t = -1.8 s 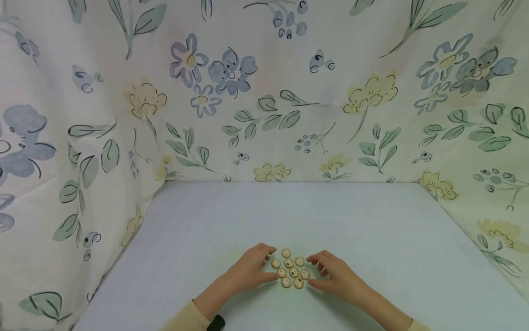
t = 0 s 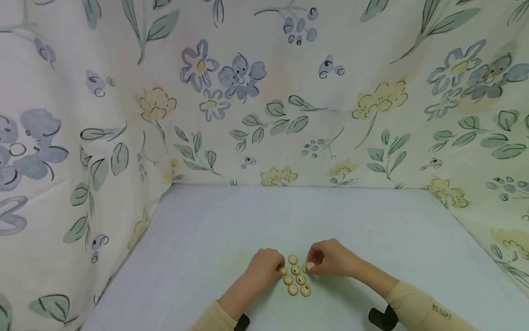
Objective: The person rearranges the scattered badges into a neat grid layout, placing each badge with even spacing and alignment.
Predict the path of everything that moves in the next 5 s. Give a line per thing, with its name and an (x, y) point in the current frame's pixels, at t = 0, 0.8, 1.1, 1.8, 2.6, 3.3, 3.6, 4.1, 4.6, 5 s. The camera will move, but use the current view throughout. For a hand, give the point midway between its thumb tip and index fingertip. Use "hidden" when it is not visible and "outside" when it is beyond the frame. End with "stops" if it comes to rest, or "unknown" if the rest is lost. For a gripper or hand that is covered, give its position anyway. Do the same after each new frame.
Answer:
round wooden badge: (310, 266) (283, 216) (277, 204) (271, 202) stops
right hand: (310, 268) (282, 217) (276, 206) (271, 203) (270, 203) (280, 206) (289, 217) (302, 245) (313, 265) (309, 286)

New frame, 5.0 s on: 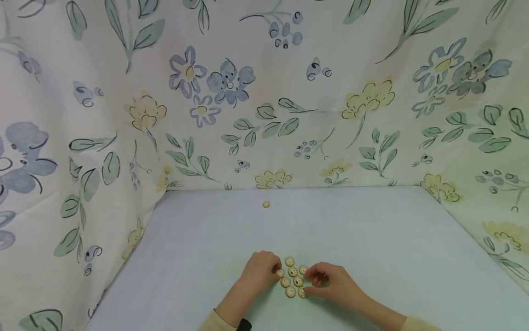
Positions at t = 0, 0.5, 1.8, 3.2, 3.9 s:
round wooden badge with dark mark: (303, 292) (303, 292) (302, 291) (303, 283) (304, 247)
right hand: (305, 287) (302, 294) (301, 295) (302, 286) (303, 250)

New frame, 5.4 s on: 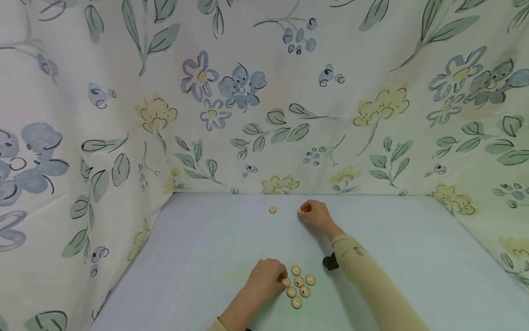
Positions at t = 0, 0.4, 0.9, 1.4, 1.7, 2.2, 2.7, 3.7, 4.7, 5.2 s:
round wooden badge: (311, 280) (311, 280) (311, 280) (311, 280) (311, 280) (311, 280) (311, 280) (312, 280) (319, 250) (322, 223)
right hand: (301, 213) (299, 212) (300, 212) (304, 221) (307, 237) (311, 265) (311, 281) (310, 282) (318, 252) (321, 226)

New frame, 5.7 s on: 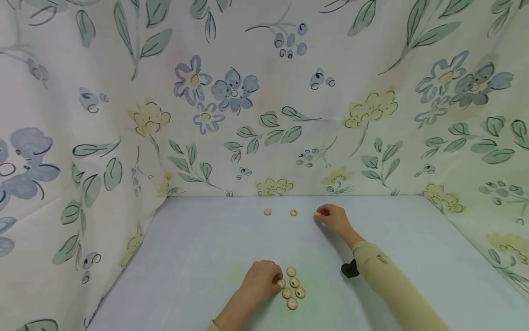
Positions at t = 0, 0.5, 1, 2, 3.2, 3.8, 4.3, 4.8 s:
right hand: (317, 215) (317, 214) (318, 215) (320, 218) (307, 279) (300, 294) stops

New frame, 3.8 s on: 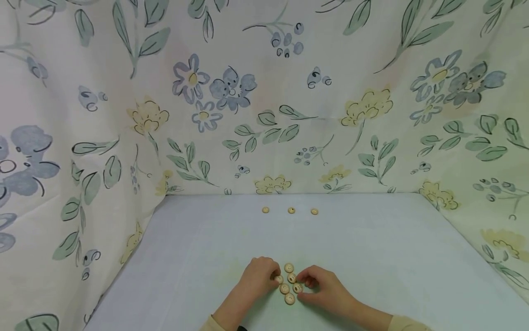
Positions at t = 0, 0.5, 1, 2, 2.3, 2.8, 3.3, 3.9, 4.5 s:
round wooden badge with dark mark: (298, 288) (297, 288) (298, 288) (297, 272) (293, 261) (277, 241) (265, 232) stops
right hand: (297, 290) (295, 291) (295, 292) (295, 276) (291, 264) (274, 243) (263, 234) stops

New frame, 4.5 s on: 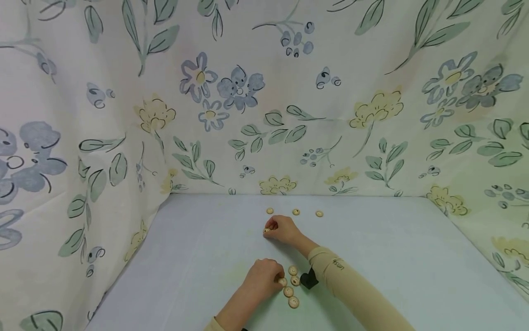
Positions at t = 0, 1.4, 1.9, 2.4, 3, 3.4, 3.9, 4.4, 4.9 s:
round wooden badge: (293, 302) (293, 302) (293, 302) (293, 302) (293, 302) (293, 302) (293, 302) (295, 301) (296, 290)
right hand: (265, 233) (283, 246) (291, 264) (298, 283) (296, 295) (293, 302) (293, 305) (294, 304) (295, 294)

